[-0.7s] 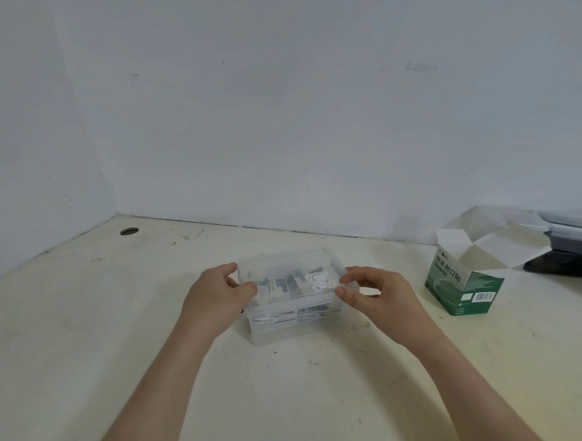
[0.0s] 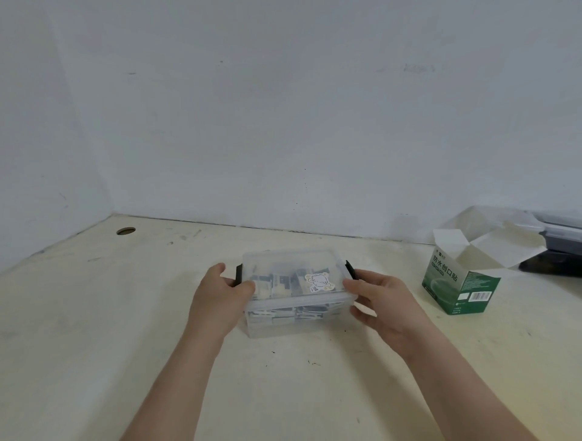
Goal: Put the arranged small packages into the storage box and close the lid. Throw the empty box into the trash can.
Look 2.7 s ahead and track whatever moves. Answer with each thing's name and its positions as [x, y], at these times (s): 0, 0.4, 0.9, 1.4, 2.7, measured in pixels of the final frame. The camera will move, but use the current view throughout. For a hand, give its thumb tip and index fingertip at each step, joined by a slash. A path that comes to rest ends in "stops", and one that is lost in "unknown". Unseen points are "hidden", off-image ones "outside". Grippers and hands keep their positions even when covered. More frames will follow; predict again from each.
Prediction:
clear storage box with black latches: [296, 311] [296, 308] [307, 301] [295, 298] hidden
left hand: [250, 283]/[225, 264] [244, 277]/[251, 286] [314, 289]/[306, 274] [385, 286]/[385, 273] outside
right hand: [343, 285]/[339, 274] [350, 279]/[340, 279] [404, 277]/[413, 238] [473, 301]/[464, 300] unknown

